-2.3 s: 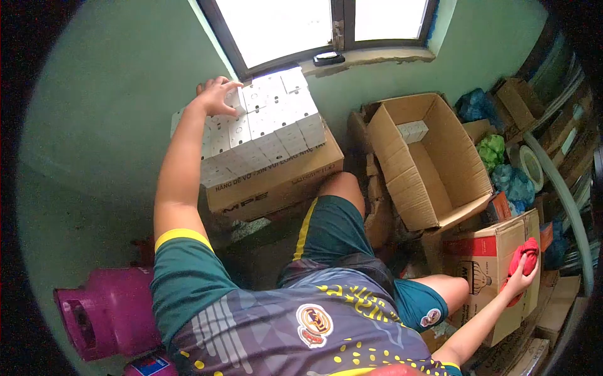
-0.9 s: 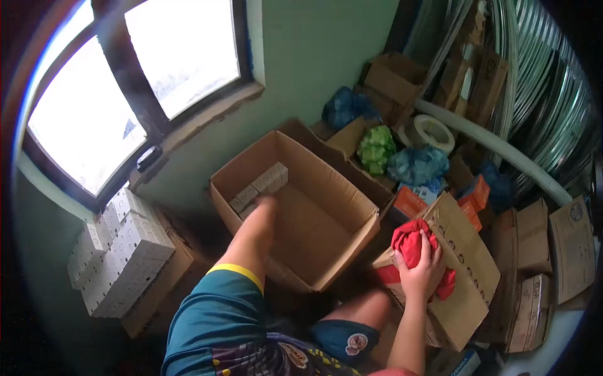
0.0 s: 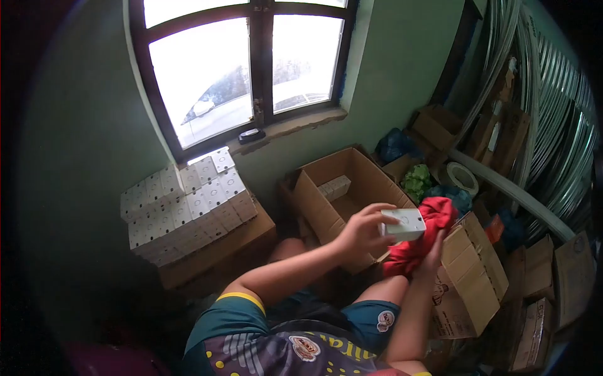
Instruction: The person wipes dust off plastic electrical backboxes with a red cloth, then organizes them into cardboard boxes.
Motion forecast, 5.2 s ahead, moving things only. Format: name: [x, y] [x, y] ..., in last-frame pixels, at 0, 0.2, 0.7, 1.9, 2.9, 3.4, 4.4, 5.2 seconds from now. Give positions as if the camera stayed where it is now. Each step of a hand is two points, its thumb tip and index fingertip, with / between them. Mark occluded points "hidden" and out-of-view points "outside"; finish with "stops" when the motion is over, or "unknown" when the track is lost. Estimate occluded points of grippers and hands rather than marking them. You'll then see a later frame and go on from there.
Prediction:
red cloth: [426, 230] [423, 224] [423, 244] [381, 242] [417, 238] [428, 229] [412, 238] [417, 245]
white plastic backbox: [403, 224] [390, 236] [388, 236] [365, 220] [384, 240] [389, 261] [381, 269] [391, 264]
left hand: [391, 238]/[397, 223] [391, 254]/[388, 233] [382, 247]/[370, 213] [358, 218]/[362, 214] [374, 223]/[378, 218] [394, 248]/[394, 233] [394, 251]/[391, 227] [398, 245]/[397, 240]
right hand: [443, 229]/[432, 216] [414, 239]/[421, 220] [410, 253]/[430, 230] [360, 268]/[397, 236] [400, 250]/[421, 238] [404, 252]/[408, 238] [406, 251]/[421, 229] [410, 254]/[417, 235]

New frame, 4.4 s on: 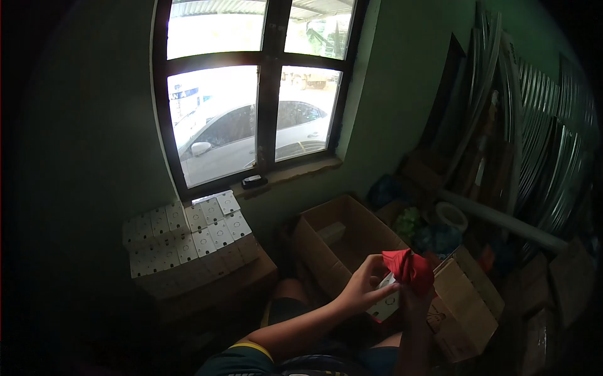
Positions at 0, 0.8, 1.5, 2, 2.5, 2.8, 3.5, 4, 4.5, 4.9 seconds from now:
red cloth: [410, 270] [414, 276] [417, 263] [387, 273] [386, 271] [395, 257] [383, 270] [406, 262] [388, 249] [459, 266]
white plastic backbox: [384, 299] [395, 295] [393, 297] [378, 305] hidden hidden hidden [370, 287] [350, 277] [252, 208]
left hand: [395, 282]/[390, 262] [398, 277]/[396, 273] [394, 278]/[398, 267] [380, 276]/[379, 282] [375, 252]/[384, 260] [381, 265]/[388, 259] [369, 259]/[379, 259] [358, 308]/[379, 262] [333, 288]/[373, 248] [241, 215]/[252, 188]
right hand: [405, 281]/[417, 262] [409, 284]/[414, 267] [411, 276]/[414, 266] [379, 290]/[389, 270] [368, 304]/[387, 277] [385, 282]/[394, 257] [382, 282]/[393, 264] [407, 272]/[391, 264] [379, 254]/[384, 240] [459, 259]/[472, 254]

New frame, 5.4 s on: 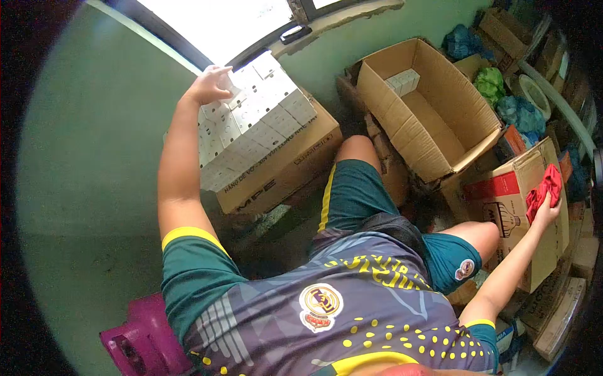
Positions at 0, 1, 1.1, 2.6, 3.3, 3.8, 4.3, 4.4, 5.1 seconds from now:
red cloth: [546, 191] [545, 192] [544, 193] [543, 156] [529, 155] [470, 141] [475, 172] [455, 164] [464, 169]
white plastic backbox: [222, 84] [230, 86] [229, 86] hidden [243, 79] stops
white plastic backbox: hidden hidden hidden [380, 109] [479, 88] [466, 106] [449, 130] [436, 116] [439, 132]
left hand: [226, 93]/[231, 68] [232, 98]/[238, 68] [232, 100]/[239, 67] [395, 118]/[393, 110] [466, 109]/[472, 73] [465, 130]/[466, 111] [459, 137]/[459, 116] [442, 127]/[448, 115] [468, 154]/[458, 115]
right hand: [550, 190]/[558, 191] [550, 191]/[556, 192] [550, 192]/[557, 193] [538, 159]/[550, 157] [541, 154]/[545, 143] [477, 150]/[506, 124] [506, 148]/[501, 127] [481, 149]/[492, 128] [480, 146]/[476, 111]

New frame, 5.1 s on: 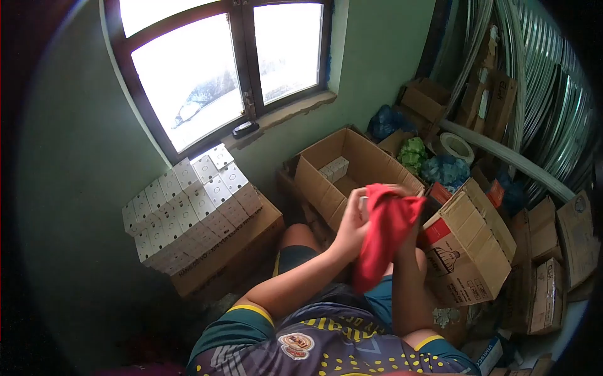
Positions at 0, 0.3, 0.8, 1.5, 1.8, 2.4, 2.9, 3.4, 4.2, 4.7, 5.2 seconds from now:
red cloth: [387, 227] [393, 219] [369, 200] [515, 203] [551, 256] [547, 263] [546, 250] [430, 207] [402, 238] [423, 221] [413, 221]
white plastic backbox: [365, 206] [371, 201] [352, 169] [539, 184] [577, 246] [573, 262] [574, 243] [418, 195] [398, 222] [404, 201] [392, 232]
left hand: [387, 215]/[377, 191] [384, 207]/[382, 189] [343, 167]/[342, 152] [411, 271]/[412, 259] [428, 279]/[428, 270] [434, 266]/[434, 262] [421, 286]/[425, 288] [400, 189]/[404, 173] [397, 207]/[398, 179] [377, 196]/[393, 190] [387, 219]/[398, 216]
right hand: [396, 207]/[392, 184] [380, 228]/[392, 199] [356, 245]/[371, 199] [543, 208]/[558, 203] [578, 266]/[586, 266] [564, 276]/[572, 277] [574, 267]/[583, 271] [443, 189]/[450, 178] [394, 236]/[406, 215] [439, 202]/[435, 197] [415, 213]/[422, 191]

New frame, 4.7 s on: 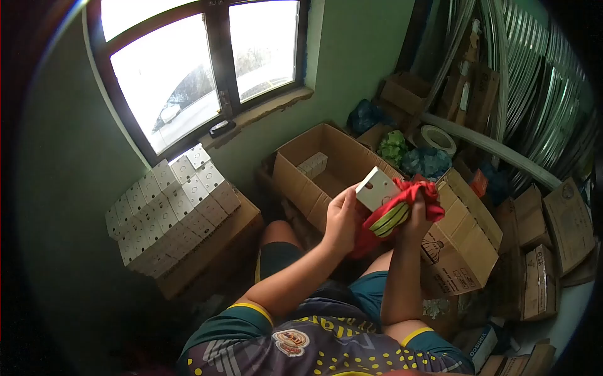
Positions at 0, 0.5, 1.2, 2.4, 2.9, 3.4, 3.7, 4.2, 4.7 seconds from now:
red cloth: [399, 211] [387, 210] [390, 194] [417, 211] [455, 230] [454, 229] [454, 229] [452, 229] [440, 208]
white plastic backbox: [378, 191] [367, 222] [366, 211] [265, 150] [182, 158] [182, 162] [179, 163] [181, 161] hidden
left hand: [350, 187]/[367, 181] [361, 209]/[373, 206] [377, 204]/[381, 190] [268, 171]/[273, 134] [184, 170]/[188, 145] [182, 175]/[187, 152] [181, 177]/[186, 152] [185, 175]/[188, 142] [321, 146]/[317, 136]
right hand: [415, 191]/[412, 186] [388, 202]/[396, 179] [381, 203]/[387, 181] [432, 187]/[444, 171] [449, 226]/[460, 215] [450, 225]/[461, 216] [449, 225]/[460, 215] [446, 229]/[461, 212] [432, 213]/[443, 189]

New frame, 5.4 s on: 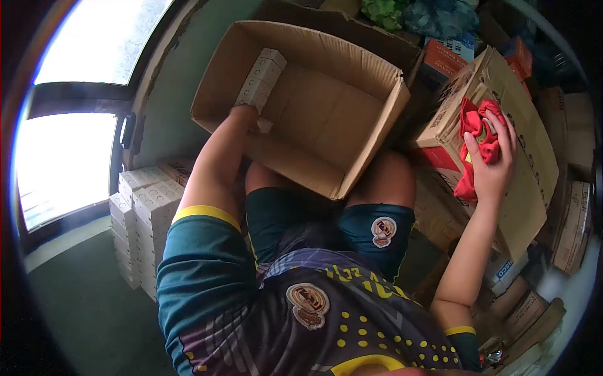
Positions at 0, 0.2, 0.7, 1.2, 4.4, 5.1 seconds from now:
red cloth: [478, 139] [477, 143] [483, 154] [471, 134] hidden [338, 283]
white plastic backbox: [258, 122] [256, 127] [281, 137] [284, 151] hidden [291, 284]
left hand: [255, 136]/[252, 117] [260, 136]/[256, 116] [287, 144]/[282, 130] [283, 162]/[284, 142] unknown
right hand: [471, 133]/[489, 113] [471, 136]/[490, 116] [465, 146]/[502, 121] [451, 125]/[485, 106] unknown

